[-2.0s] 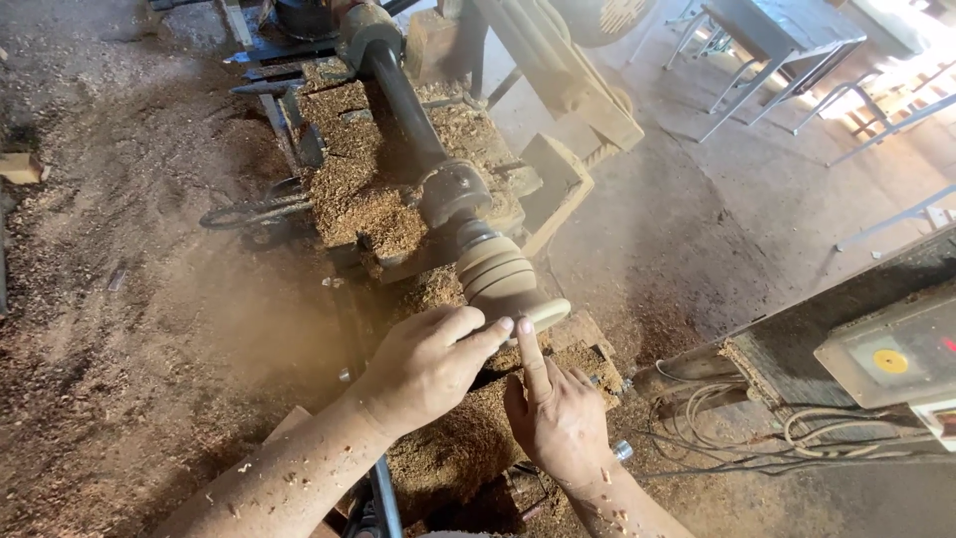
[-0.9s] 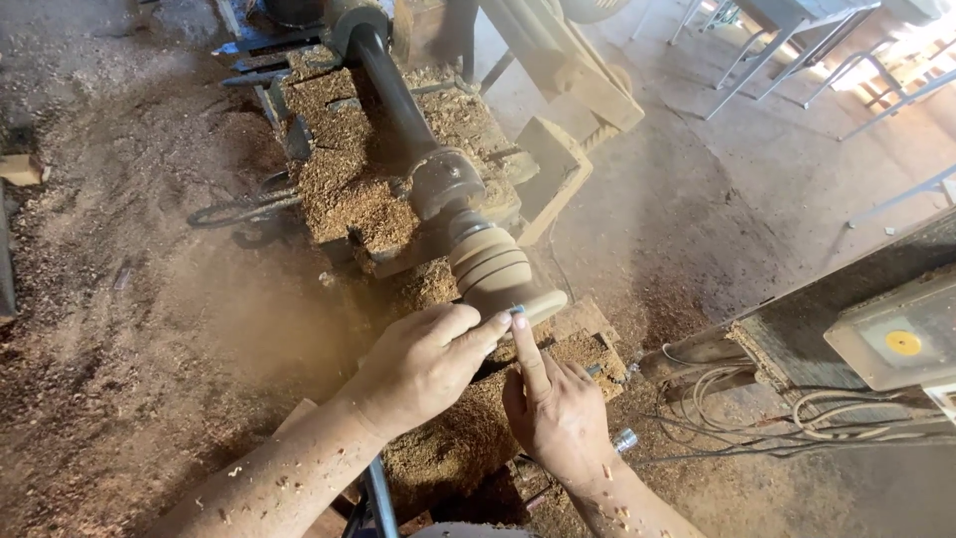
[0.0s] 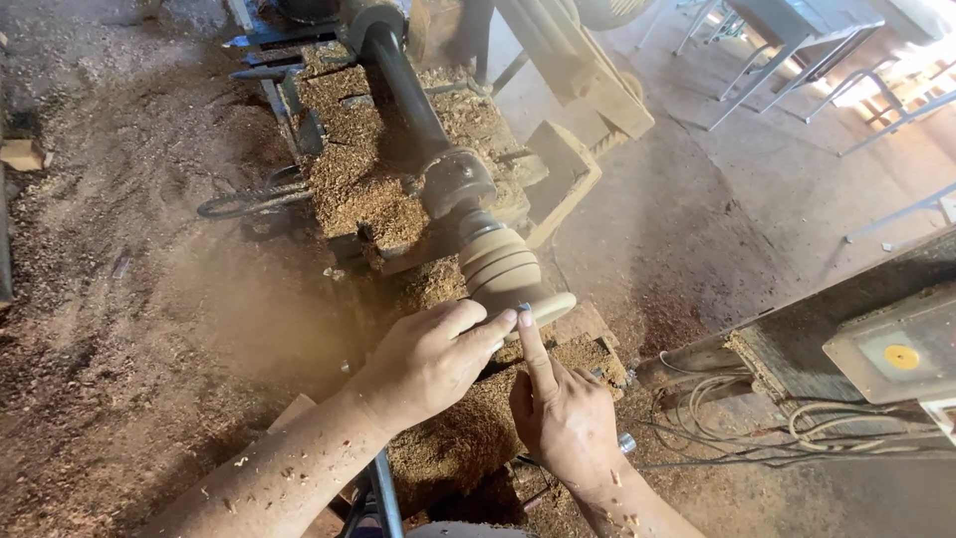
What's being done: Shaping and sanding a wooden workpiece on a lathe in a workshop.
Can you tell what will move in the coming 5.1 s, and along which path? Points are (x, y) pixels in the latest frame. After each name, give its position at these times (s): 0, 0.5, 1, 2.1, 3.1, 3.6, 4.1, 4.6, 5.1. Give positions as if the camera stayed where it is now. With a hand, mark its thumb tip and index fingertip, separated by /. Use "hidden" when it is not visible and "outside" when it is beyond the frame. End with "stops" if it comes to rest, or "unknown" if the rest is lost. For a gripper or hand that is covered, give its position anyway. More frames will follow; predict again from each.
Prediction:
folded sandpaper strip: (523, 309) (527, 325) (526, 317) (523, 320) (522, 410) (532, 427) outside outside (362, 465)
left hand: (491, 331)/(515, 308) (496, 344)/(524, 326) (491, 324)/(520, 316) (483, 326)/(508, 315) (525, 456)/(542, 379) (522, 480)/(528, 394) (477, 500)/(520, 436) (458, 522)/(509, 464) (371, 398)/(446, 372)
right hand: (523, 372)/(530, 317) (515, 378)/(533, 328) (517, 375)/(532, 327) (514, 378)/(530, 332) (518, 417)/(528, 371) (529, 449)/(537, 390) (530, 498)/(557, 450) (509, 502)/(537, 457) (439, 386)/(472, 357)

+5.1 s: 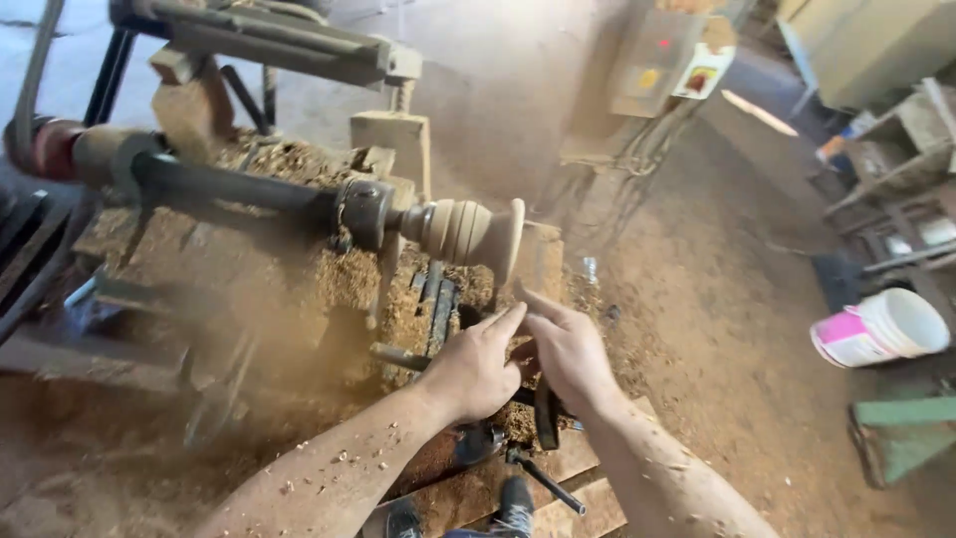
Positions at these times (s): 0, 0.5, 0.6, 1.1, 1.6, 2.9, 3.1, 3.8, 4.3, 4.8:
folded sandpaper strip: (545, 403) (535, 387) (542, 384) (567, 359) (514, 287) (514, 286) (511, 288) (510, 296) (506, 296) (516, 295)
left hand: (507, 367)/(517, 309) (504, 361)/(510, 300) (505, 360)/(513, 293) (523, 349)/(516, 284) (525, 351)/(520, 294) (517, 347)/(527, 314) (518, 344)/(526, 320) (511, 295)/(515, 298) (503, 291)/(502, 289) (511, 301)/(509, 294)
right hand: (531, 315)/(521, 284) (526, 314)/(507, 278) (526, 305)/(510, 276) (528, 291)/(512, 266) (524, 298)/(510, 259) (513, 313)/(519, 274) (512, 314)/(518, 274) (518, 324)/(517, 286) (518, 307)/(521, 315) (521, 299)/(519, 293)

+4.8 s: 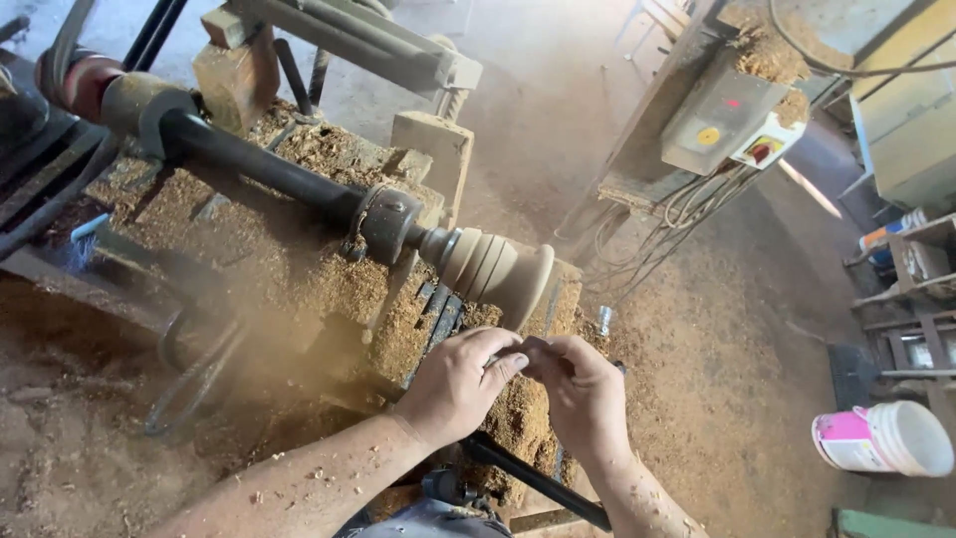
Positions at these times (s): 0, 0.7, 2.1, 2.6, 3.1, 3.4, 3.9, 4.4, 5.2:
folded sandpaper strip: (527, 353) (529, 305) (523, 305) (523, 308) (520, 307) (520, 306) (537, 304) stops
left hand: (520, 360)/(519, 350) (496, 324)/(501, 322) (501, 318)/(501, 311) (499, 325)/(502, 321) (495, 322)/(498, 322) (492, 321)/(495, 321) (498, 333)/(519, 311) (496, 326)/(523, 295) (501, 322)/(515, 302)
right hand: (531, 358)/(530, 350) (544, 307)/(543, 317) (537, 301)/(542, 313) (537, 301)/(541, 314) (533, 300)/(543, 313) (531, 302)/(543, 314) (538, 310)/(545, 316) (533, 301)/(549, 308) (532, 305)/(558, 314)

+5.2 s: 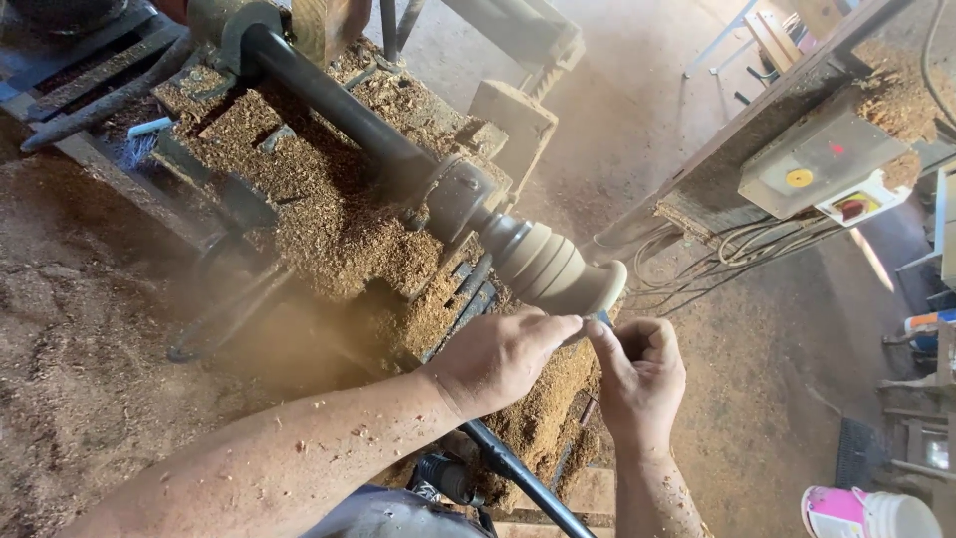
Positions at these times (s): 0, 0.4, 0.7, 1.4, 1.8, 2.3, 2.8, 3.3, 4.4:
folded sandpaper strip: (595, 320) (612, 359) (617, 371) (584, 327) (573, 326) (575, 329) (582, 338) (578, 333) (566, 317)
left hand: (558, 337)/(579, 320) (585, 396)/(601, 356) (575, 369)/(592, 358) (571, 343)/(552, 351) (556, 331)/(538, 353) (560, 335)/(536, 356) (559, 348)/(553, 364) (557, 339)/(548, 357) (548, 323)/(528, 344)
right hand: (590, 325)/(616, 341) (617, 362)/(609, 367) (632, 375)/(629, 360) (596, 333)/(606, 333) (590, 328)/(608, 337) (589, 329)/(606, 341) (588, 332)/(600, 328) (588, 332)/(604, 336) (583, 318)/(602, 334)

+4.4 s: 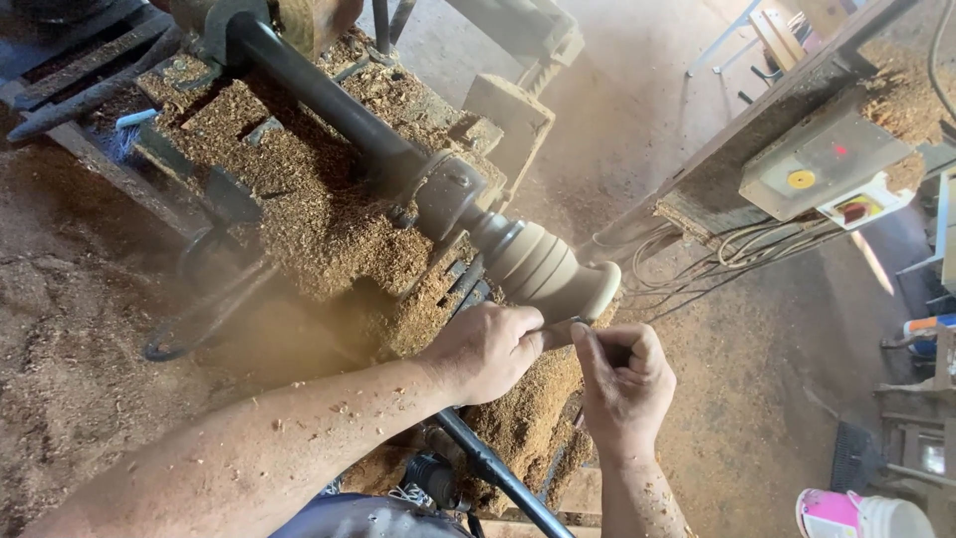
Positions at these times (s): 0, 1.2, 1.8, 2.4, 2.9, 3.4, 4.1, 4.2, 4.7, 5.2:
folded sandpaper strip: (560, 329) (575, 351) (580, 351) (575, 384) (571, 343) (569, 325) (559, 323) (562, 323) (570, 331) (543, 312)
left hand: (542, 334)/(520, 356) (561, 361)/(538, 381) (576, 374)/(574, 357) (530, 391)/(565, 369) (545, 355)/(560, 332) (548, 347)/(561, 328) (541, 336)/(564, 323) (544, 338)/(568, 317) (547, 351)/(568, 329) (533, 314)/(534, 330)
right hand: (578, 330)/(597, 347) (589, 342)/(592, 342) (598, 349)/(603, 358) (598, 399)/(599, 389) (563, 388)/(578, 356) (542, 387)/(569, 341) (542, 381)/(567, 330) (543, 382)/(571, 332) (541, 385)/(571, 346) (524, 397)/(544, 349)

